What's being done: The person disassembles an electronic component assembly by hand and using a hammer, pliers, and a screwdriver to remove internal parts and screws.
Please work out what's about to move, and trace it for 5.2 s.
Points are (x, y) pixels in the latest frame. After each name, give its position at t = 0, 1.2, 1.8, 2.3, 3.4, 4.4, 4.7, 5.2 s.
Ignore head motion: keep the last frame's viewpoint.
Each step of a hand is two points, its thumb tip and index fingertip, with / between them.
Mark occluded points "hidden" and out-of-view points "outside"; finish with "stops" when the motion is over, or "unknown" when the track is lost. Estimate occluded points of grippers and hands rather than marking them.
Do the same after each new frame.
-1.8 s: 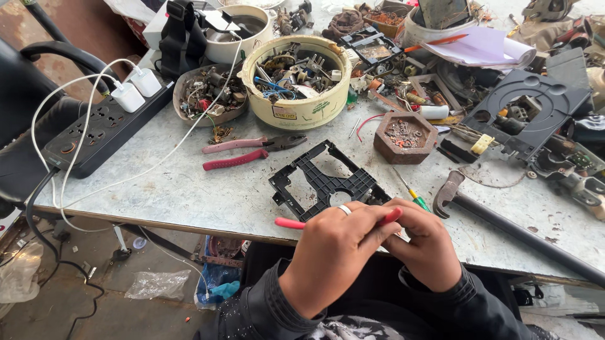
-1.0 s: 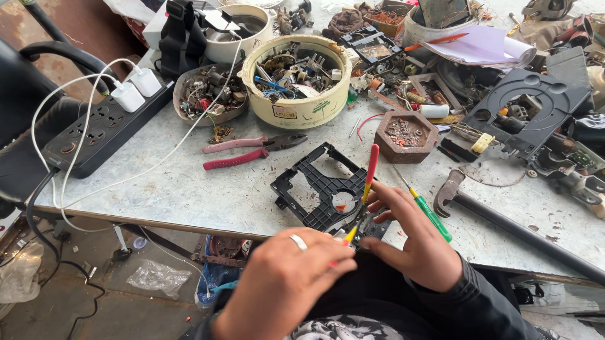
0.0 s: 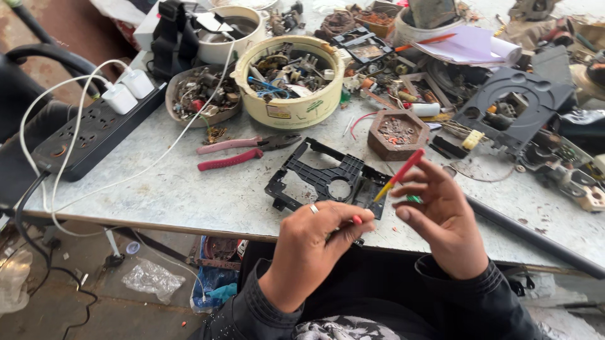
red and yellow handled pliers: (373, 202) (383, 211) (372, 203) (389, 212) (378, 199) (382, 193) (388, 196) (384, 191)
left hand: (372, 227)/(366, 218) (383, 190)/(389, 175) (403, 195)/(383, 186) (406, 185)/(404, 174) (406, 182)/(395, 171) (418, 183)/(391, 173) (410, 182)/(410, 166) (408, 184)/(395, 170)
right hand: (396, 214)/(410, 160) (398, 207)/(393, 188) (380, 202)/(390, 184) (395, 204)/(396, 178) (381, 219)/(397, 192) (382, 198)/(394, 179) (387, 193)/(387, 176) (422, 231)/(425, 190)

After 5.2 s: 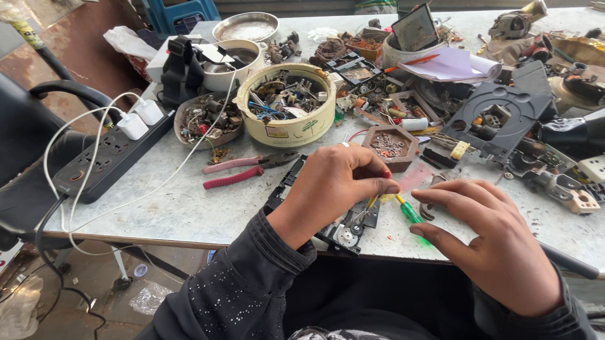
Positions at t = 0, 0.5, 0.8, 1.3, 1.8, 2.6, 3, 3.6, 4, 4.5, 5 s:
red and yellow handled pliers: (375, 198) (383, 198) (382, 220) (375, 196) (364, 211) (377, 224) (421, 178) (431, 146) (423, 158) (441, 160) (441, 160)
left hand: (396, 190)/(385, 178) (406, 196)/(392, 180) (394, 192)/(389, 180) (393, 192)/(377, 181) (376, 210)/(359, 185) (345, 231)/(348, 201) (348, 228)/(351, 212) (355, 235)/(349, 228) (355, 234)/(347, 229) (341, 230)/(339, 212) (336, 230)/(343, 214)
right hand: (414, 234)/(414, 196) (383, 205)/(384, 187) (377, 207)/(372, 192) (387, 227)/(395, 197) (375, 213)/(374, 202) (383, 236)/(371, 227) (443, 202)/(429, 191) (431, 153)/(427, 143) (404, 173)/(405, 154) (351, 237)/(351, 225) (352, 238)/(354, 228)

